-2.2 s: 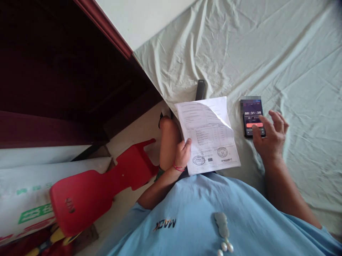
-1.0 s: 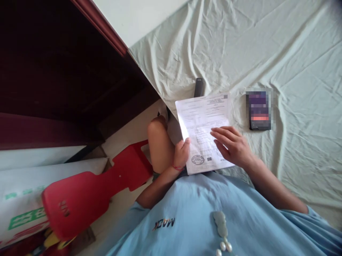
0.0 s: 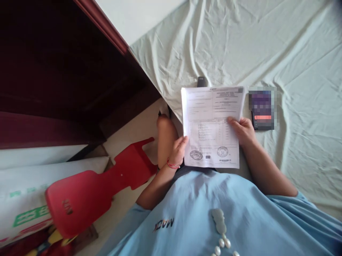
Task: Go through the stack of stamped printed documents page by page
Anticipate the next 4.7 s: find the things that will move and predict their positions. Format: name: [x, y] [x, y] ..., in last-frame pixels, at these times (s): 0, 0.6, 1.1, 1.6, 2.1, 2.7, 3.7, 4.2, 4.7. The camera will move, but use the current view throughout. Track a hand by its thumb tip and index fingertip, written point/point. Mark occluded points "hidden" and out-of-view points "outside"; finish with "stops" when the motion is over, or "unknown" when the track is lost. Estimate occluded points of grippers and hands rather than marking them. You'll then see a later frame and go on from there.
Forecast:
left hand: [187, 136]/[193, 137] [167, 179]/[168, 174] [164, 166]/[164, 169] [171, 163]/[169, 169] [142, 163]/[146, 157] [146, 156]/[150, 155] [150, 142]/[151, 144] [79, 107]/[78, 107] [94, 119]/[96, 125]

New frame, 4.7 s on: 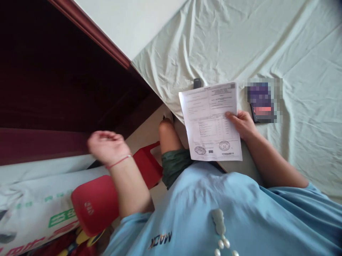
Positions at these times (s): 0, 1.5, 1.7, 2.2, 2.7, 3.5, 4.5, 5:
stack of stamped printed documents: [212, 124] [213, 125] [213, 127] [211, 122] [209, 121] [215, 125] [218, 129] [215, 129]
left hand: [106, 126]/[108, 132] [185, 120]/[190, 116] [185, 120]/[189, 118] [187, 126]/[191, 125] [189, 130]/[187, 138] [198, 135]/[194, 145] [194, 131]/[190, 147] [200, 138]/[203, 139]
right hand: [225, 113]/[224, 117] [235, 107]/[227, 111] [235, 107]/[229, 113] [231, 109]/[234, 113] [228, 114]/[231, 117] [237, 123]/[242, 125] [185, 158]/[199, 163] [255, 123]/[254, 128]

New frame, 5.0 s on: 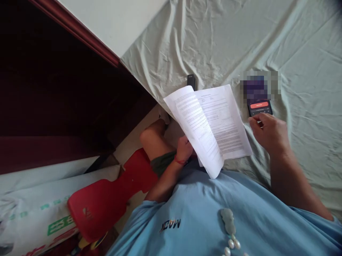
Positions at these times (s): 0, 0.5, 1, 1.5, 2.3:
right hand: [251, 120]/[251, 125] [240, 126]/[243, 128] [241, 128]/[245, 130] stops

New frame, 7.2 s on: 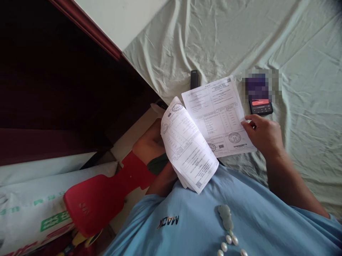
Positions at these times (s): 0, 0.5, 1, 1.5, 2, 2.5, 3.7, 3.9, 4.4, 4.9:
stack of stamped printed documents: [208, 128] [208, 128] [210, 120] [212, 118] [213, 120] [221, 130] [219, 131] stops
right hand: [244, 123]/[243, 121] [242, 125]/[243, 127] [243, 124]/[242, 126] [241, 120]/[242, 121] [237, 130]/[236, 126] [215, 95]/[207, 88] [198, 99]/[187, 97] [195, 102]/[187, 102] [194, 101]/[186, 102] [189, 104]/[188, 106]

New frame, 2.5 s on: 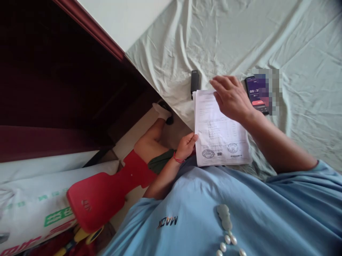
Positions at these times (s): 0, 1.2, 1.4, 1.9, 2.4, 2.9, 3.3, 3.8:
stack of stamped printed documents: [220, 129] [218, 130] [218, 131] [218, 132] [219, 132] [210, 132] [209, 132] [213, 133]
left hand: [198, 135]/[194, 144] [199, 108]/[200, 110] [200, 108]/[200, 111] [202, 110]/[199, 109] [204, 114]/[199, 113] [198, 113]/[195, 107] [197, 114]/[195, 108] [199, 111]/[198, 111]
right hand: [215, 94]/[206, 88] [198, 99]/[187, 97] [195, 101]/[187, 102] [194, 100]/[186, 101] [189, 104]/[188, 105] [199, 98]/[193, 96] [202, 100]/[195, 98] [191, 101]/[194, 106]

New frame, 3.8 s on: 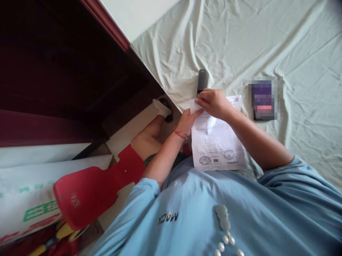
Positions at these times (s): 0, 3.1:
left hand: [204, 110]/[203, 110] [199, 111]/[198, 115]
right hand: [197, 100]/[199, 106] [200, 63]/[201, 57]

